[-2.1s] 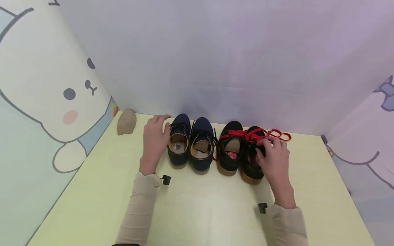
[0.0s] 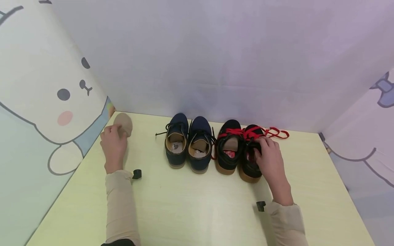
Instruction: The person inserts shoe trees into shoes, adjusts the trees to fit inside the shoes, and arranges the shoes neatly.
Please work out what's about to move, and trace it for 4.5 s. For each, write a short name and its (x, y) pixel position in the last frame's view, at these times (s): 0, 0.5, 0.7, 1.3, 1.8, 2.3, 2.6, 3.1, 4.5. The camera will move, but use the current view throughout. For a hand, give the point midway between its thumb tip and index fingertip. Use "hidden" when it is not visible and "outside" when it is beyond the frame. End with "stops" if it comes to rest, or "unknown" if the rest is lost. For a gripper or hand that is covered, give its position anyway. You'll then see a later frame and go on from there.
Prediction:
beige shoe tree: (122, 125) (125, 129) (125, 129) (127, 131) (129, 132) (135, 137) (142, 136) (156, 138) (224, 153)
left hand: (119, 129) (119, 131) (121, 133) (122, 134) (125, 136) (125, 139) (133, 140) (150, 142) (225, 158)
right hand: (258, 146) (258, 146) (258, 146) (259, 146) (259, 146) (260, 145) (261, 145) (262, 145) (267, 148)

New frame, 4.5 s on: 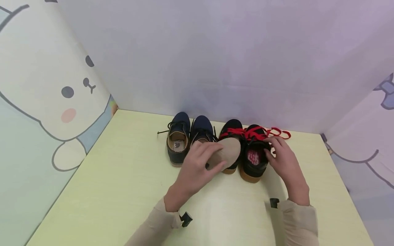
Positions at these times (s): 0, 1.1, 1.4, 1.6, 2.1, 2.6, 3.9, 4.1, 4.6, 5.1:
beige shoe tree: (225, 152) (249, 157) (253, 159) (255, 158) (258, 158) (261, 156) (261, 152) (261, 151) (259, 155) (259, 155)
left hand: (226, 157) (253, 160) (258, 161) (261, 160) (267, 156) (269, 156) (267, 151) (267, 151) (266, 156) (263, 158)

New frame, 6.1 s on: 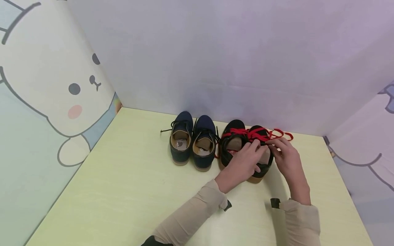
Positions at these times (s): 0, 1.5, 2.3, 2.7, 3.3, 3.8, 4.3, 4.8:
left hand: (267, 159) (267, 151) (266, 146) (266, 147) (266, 144) (262, 144) (262, 142) (261, 140)

